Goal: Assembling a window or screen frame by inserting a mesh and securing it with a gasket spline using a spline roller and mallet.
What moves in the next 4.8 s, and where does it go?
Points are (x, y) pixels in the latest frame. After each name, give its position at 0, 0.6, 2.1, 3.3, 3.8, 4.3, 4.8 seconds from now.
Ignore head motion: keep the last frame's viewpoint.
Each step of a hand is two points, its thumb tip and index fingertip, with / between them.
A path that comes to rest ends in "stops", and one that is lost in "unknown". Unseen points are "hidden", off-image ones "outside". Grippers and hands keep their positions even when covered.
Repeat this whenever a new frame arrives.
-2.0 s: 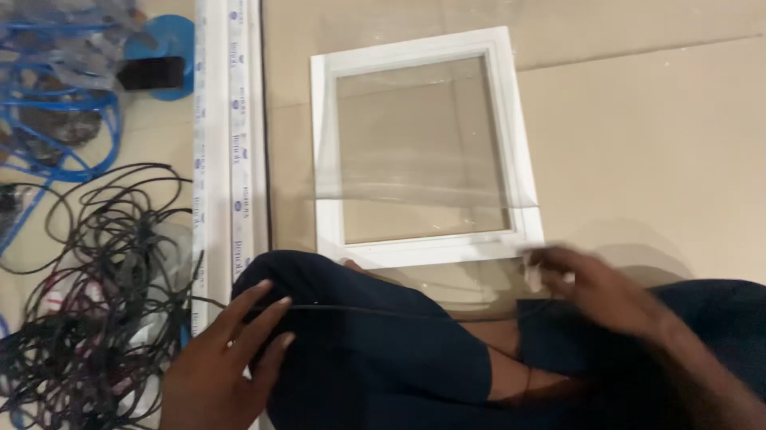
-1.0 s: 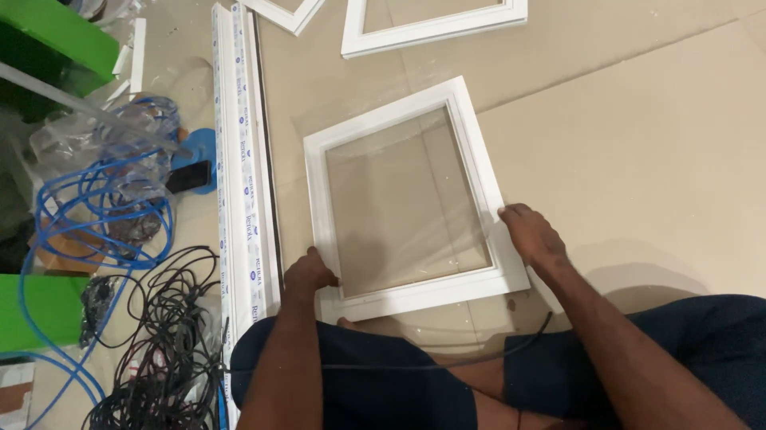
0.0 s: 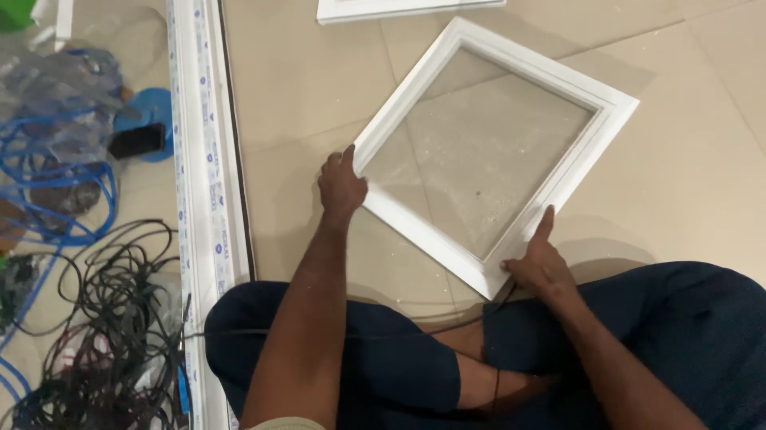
white window frame: (481, 155) (467, 136) stops
translucent mesh sheet: (481, 155) (449, 136) (461, 134) (467, 137) stops
black rubber spline cord: (365, 337) (365, 337) (365, 337) (365, 337) (365, 337) (281, 333) (286, 231)
left hand: (359, 181)/(351, 147) (404, 212)/(359, 164) (405, 211)/(350, 167) (413, 212)/(385, 194) (448, 240)/(383, 189) (448, 235)/(382, 184) (451, 233)/(383, 181)
right hand: (508, 262)/(568, 211) (480, 252)/(444, 231) (482, 265)/(444, 239) (488, 263)/(462, 221) (496, 263)/(471, 217) (458, 318)/(455, 310) (451, 283)/(439, 264)

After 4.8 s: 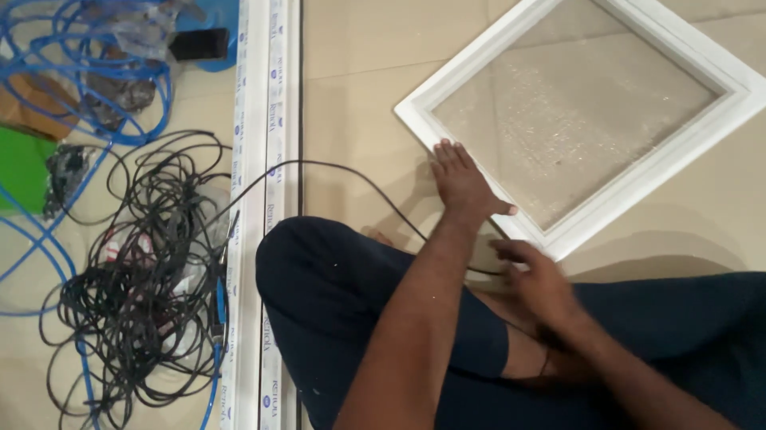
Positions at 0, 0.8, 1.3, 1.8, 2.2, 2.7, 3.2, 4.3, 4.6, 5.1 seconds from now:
black rubber spline cord: (353, 172) (316, 161) (350, 126) stops
left hand: (515, 213)/(453, 142) (509, 217)/(449, 150) (488, 207)/(448, 141) (498, 219)/(442, 154) (496, 208)/(444, 154) (456, 185)/(412, 126) (443, 166)/(407, 117) (428, 173)/(402, 131) (427, 171)/(414, 145) (472, 202)/(436, 161)
right hand: (506, 265)/(496, 243) (403, 202)/(410, 201) (477, 213)/(479, 159) (540, 243)/(519, 207) (544, 246)/(506, 207) (538, 255)/(506, 222) (538, 255)/(505, 219) (538, 273)/(502, 232) (543, 267)/(500, 232) (547, 271)/(508, 237)

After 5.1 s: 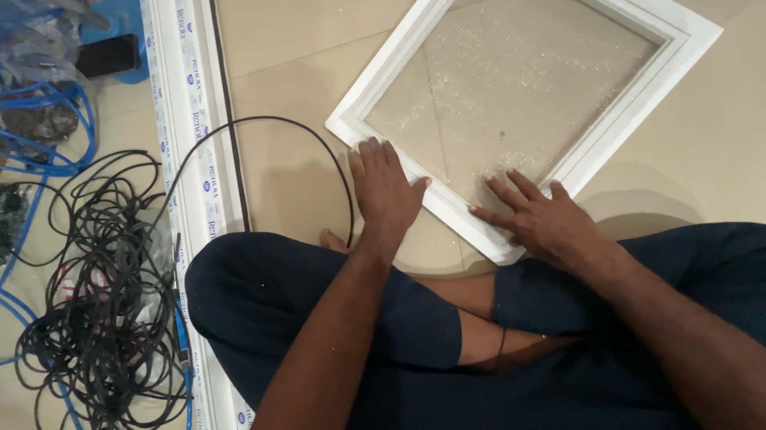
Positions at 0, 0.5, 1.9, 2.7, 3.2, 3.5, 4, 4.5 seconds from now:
black two-wheeled spline roller: hidden hidden outside (587, 334) (491, 211) (500, 222) (494, 224) (437, 179)
left hand: (428, 180)/(382, 143) (464, 212)/(405, 161) unknown
right hand: (516, 241)/(472, 212) (511, 240)/(470, 209) outside outside (496, 226)/(516, 213) (503, 236)/(526, 227) (501, 238)/(520, 221) (444, 192)/(460, 178)

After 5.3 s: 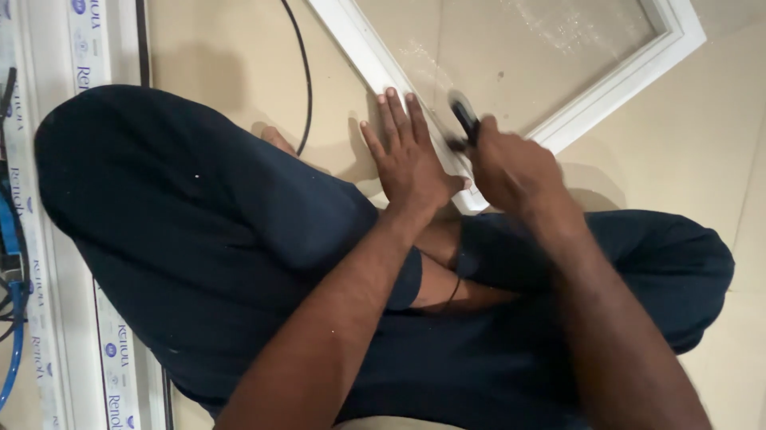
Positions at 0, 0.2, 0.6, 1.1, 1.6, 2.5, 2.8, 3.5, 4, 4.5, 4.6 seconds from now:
black two-wheeled spline roller: (472, 131) (462, 118) (446, 92) (495, 156) (495, 159) (442, 95) (422, 63) (411, 41) outside (431, 68) (443, 92)
left hand: (470, 181)/(406, 94) (468, 181)/(407, 93) (469, 180)/(406, 92) (470, 168)/(407, 84) (394, 78)/outside (396, 82)/outside (396, 79)/outside (399, 81)/outside (395, 84)/outside (402, 80)/outside (401, 82)/outside
right hand: (475, 153)/(492, 144) (460, 134)/(481, 122) (456, 120)/(470, 103) (497, 175)/(512, 163) (494, 179)/(512, 171) (441, 119)/(462, 104) (421, 88)/(442, 73) (413, 62)/(431, 45) outside (432, 94)/(450, 78) (441, 114)/(461, 100)

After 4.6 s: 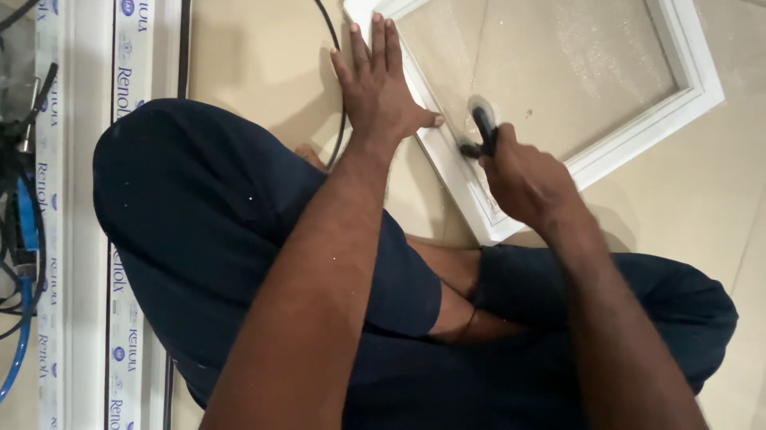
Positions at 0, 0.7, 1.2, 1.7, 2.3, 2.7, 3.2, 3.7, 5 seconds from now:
black two-wheeled spline roller: (488, 140) (471, 117) (471, 109) (464, 102) (436, 47) (407, 4) (440, 63) (445, 64) (515, 194)
right hand: (483, 159)/(502, 148) (466, 139)/(487, 127) (468, 127)/(487, 115) (458, 122)/(479, 105) (430, 74)/(453, 58) (406, 29)/(428, 2) (449, 86)/(463, 70) (448, 87)/(466, 71) (530, 213)/(536, 203)

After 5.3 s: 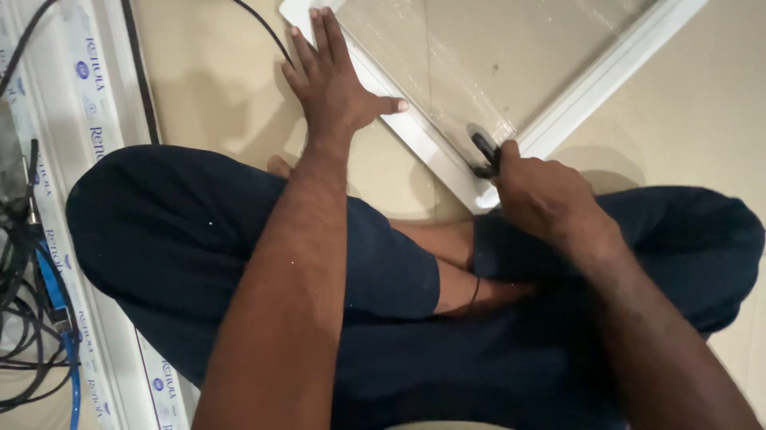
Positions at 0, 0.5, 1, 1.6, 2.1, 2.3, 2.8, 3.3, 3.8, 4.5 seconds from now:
translucent mesh sheet: (503, 29) (503, 29) (503, 29) (499, 16) (494, 16) (496, 15) (494, 19) (493, 10) (502, 14) (497, 10)
black two-wheeled spline roller: (492, 159) (485, 161) (437, 117) (370, 41) (344, 5) (374, 36) (485, 172) (436, 119) (346, 9) (447, 122)
left hand: (402, 105)/(324, 11) (397, 107)/(323, 14) (332, 36)/(322, 1) outside (302, 1)/outside (304, 2)/outside (314, 3)/outside (314, 3)/outside stops
right hand: (507, 176)/(515, 156) (493, 180)/(506, 164) (445, 140)/(461, 130) (374, 61)/(392, 51) (343, 30)/(363, 11) (376, 59)/(396, 41) (491, 190)/(509, 178) (445, 140)/(459, 111) (357, 33)/(371, 20) (457, 140)/(470, 129)

